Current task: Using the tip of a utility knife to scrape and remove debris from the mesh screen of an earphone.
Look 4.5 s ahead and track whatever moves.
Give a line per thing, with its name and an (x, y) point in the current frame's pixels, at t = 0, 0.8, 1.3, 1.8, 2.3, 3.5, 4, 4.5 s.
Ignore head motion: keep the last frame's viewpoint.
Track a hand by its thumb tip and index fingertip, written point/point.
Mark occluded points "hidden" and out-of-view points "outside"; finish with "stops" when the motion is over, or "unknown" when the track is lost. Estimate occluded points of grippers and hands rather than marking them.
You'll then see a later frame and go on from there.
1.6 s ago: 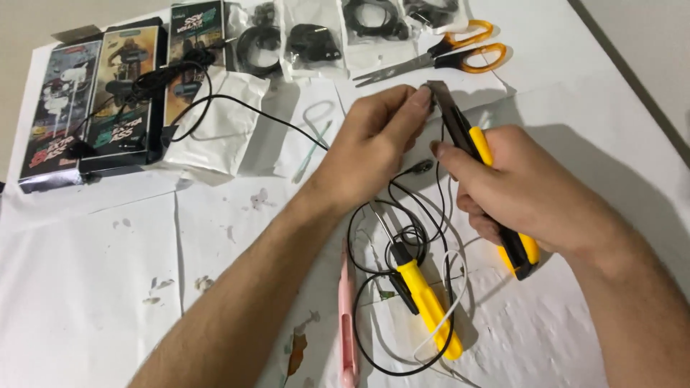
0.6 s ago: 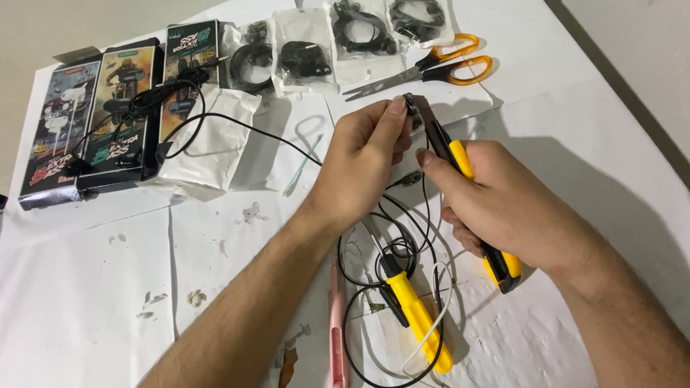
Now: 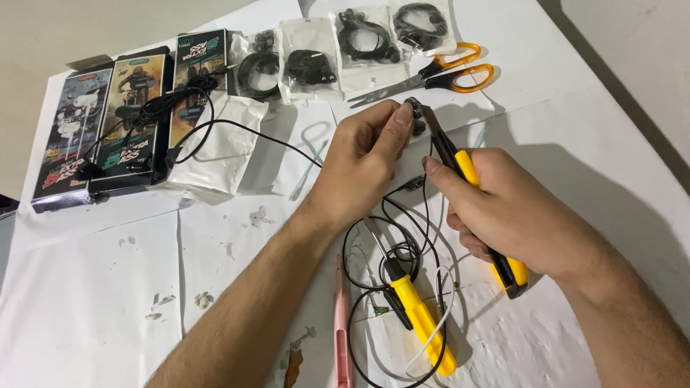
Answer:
yellow and black utility knife: (474, 197) (480, 200) (481, 200) (484, 199) (486, 200) (500, 159) (496, 160) (493, 177)
black wired earphone: (415, 108) (420, 113) (420, 115) (424, 122) (428, 124) (434, 122) (430, 125) (423, 116)
left hand: (411, 109)/(400, 148) (417, 120)/(402, 155) (418, 123)/(400, 156) (422, 128)/(396, 161) (426, 131)/(395, 163) (429, 129)/(434, 157) (422, 125)/(429, 161) (413, 111)/(398, 150)
right hand: (423, 164)/(463, 188) (425, 163)/(469, 192) (425, 163)/(469, 192) (426, 164)/(468, 190) (428, 166)/(468, 188) (444, 134)/(447, 139) (443, 133)/(449, 141) (434, 147)/(468, 172)

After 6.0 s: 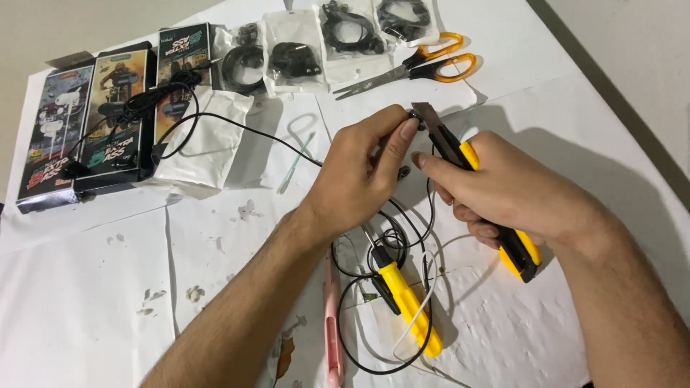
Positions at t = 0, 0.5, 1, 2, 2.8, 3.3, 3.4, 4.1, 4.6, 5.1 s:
yellow and black utility knife: (478, 189) (472, 183) (463, 181) (477, 149) (482, 146) (481, 148) (472, 150) (479, 149) (471, 182) (459, 180)
black wired earphone: (415, 116) (417, 118) (405, 110) (411, 112) (404, 110) (410, 112) (412, 115) (417, 117) (400, 99) (398, 96)
left hand: (412, 125)/(395, 156) (413, 124)/(397, 153) (396, 112)/(388, 141) (398, 115)/(400, 149) (394, 105)/(383, 146) (396, 110)/(401, 151) (399, 109)/(405, 150) (404, 112)/(394, 160) (388, 97)/(390, 136) (384, 93)/(394, 135)
right hand: (416, 158)/(452, 194) (416, 154)/(447, 189) (404, 149)/(445, 180) (417, 126)/(431, 128) (422, 129)/(442, 135) (423, 114)/(437, 127) (419, 122)/(427, 141) (424, 129)/(434, 141) (410, 157)/(436, 188) (407, 156)/(440, 171)

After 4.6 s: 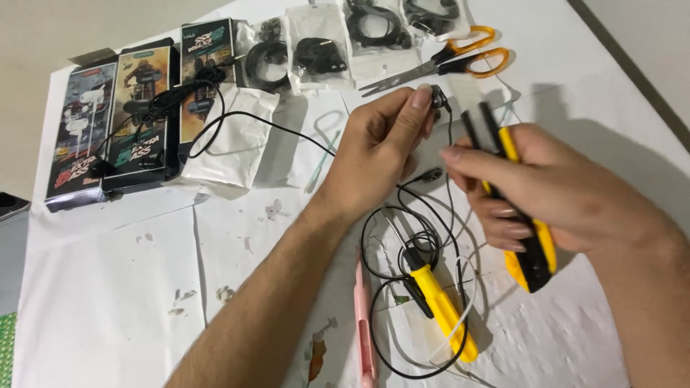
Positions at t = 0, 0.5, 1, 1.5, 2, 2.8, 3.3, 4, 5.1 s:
yellow and black utility knife: (507, 183) (492, 181) (487, 181) (487, 184) (494, 190) (494, 183) (495, 183) (496, 185) (499, 190)
black wired earphone: (438, 98) (436, 95) (432, 98) (433, 101) (437, 106) (446, 113) (444, 114) (446, 118) (442, 110)
left hand: (425, 96)/(425, 137) (422, 93)/(430, 135) (421, 96)/(426, 133) (422, 100)/(423, 136) (433, 110)/(421, 146) (443, 118)/(431, 157) (438, 112)/(429, 152) (442, 121)/(427, 156) (438, 113)/(416, 151)
right hand: (441, 157)/(469, 189) (436, 156)/(472, 172) (430, 157)/(466, 170) (429, 158)/(470, 174) (435, 163)/(475, 181) (433, 151)/(482, 175) (436, 153)/(474, 173) stops

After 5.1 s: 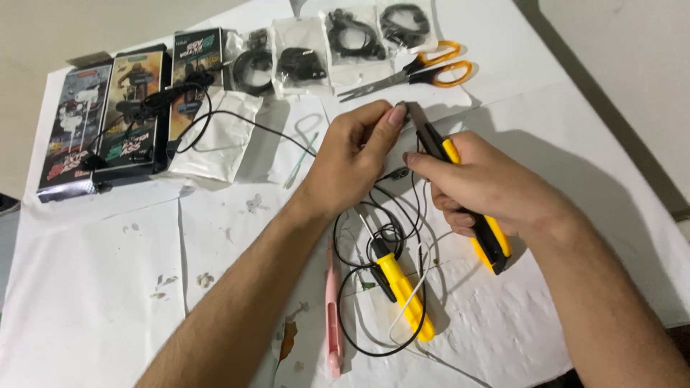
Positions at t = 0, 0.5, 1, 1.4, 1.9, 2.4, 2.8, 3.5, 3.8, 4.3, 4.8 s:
yellow and black utility knife: (459, 185) (456, 177) (453, 181) (457, 185) (456, 178) (476, 153) (474, 149) (460, 179) stops
left hand: (401, 114)/(384, 147) (400, 110)/(401, 147) (394, 105)/(404, 141) (398, 114)/(402, 150) (399, 109)/(404, 138) (403, 112)/(410, 141) (407, 114)/(408, 144) (394, 105)/(403, 135) (391, 106)/(407, 134) (405, 117)/(397, 148) (402, 114)/(394, 146)
right hand: (406, 157)/(437, 169) (407, 151)/(434, 171) (403, 156)/(434, 179) (405, 163)/(427, 178) (408, 157)/(432, 169) (417, 122)/(433, 130) (419, 125)/(431, 132) (404, 152)/(426, 172) (403, 157)/(421, 176) (411, 158)/(420, 182) (412, 161)/(425, 181)

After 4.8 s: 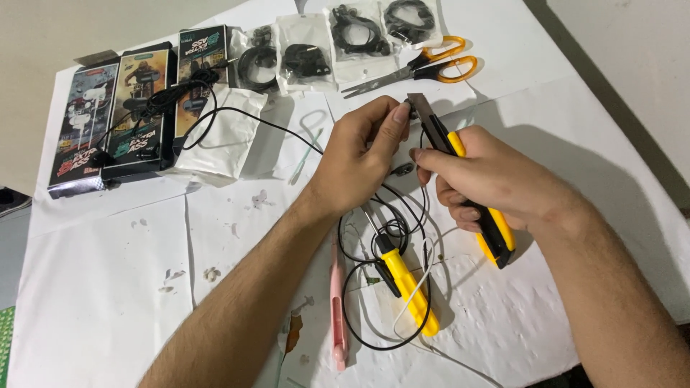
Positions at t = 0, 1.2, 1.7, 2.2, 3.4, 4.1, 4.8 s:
yellow and black utility knife: (463, 178) (467, 181) (477, 184) (470, 181) (461, 178) stops
black wired earphone: (411, 108) (414, 113) (418, 115) (411, 110) (404, 104) (396, 99) (393, 95)
left hand: (406, 109)/(398, 141) (411, 118)/(395, 148) (416, 123)/(399, 150) (405, 113)/(399, 141) (398, 104)/(392, 140) (391, 97)/(386, 138) (384, 94)/(384, 135)
right hand: (416, 157)/(429, 177) (414, 153)/(450, 175) (418, 159)/(455, 184) (412, 158)/(448, 176) (409, 162)/(442, 164) (403, 149)/(430, 177) (404, 148)/(429, 179)

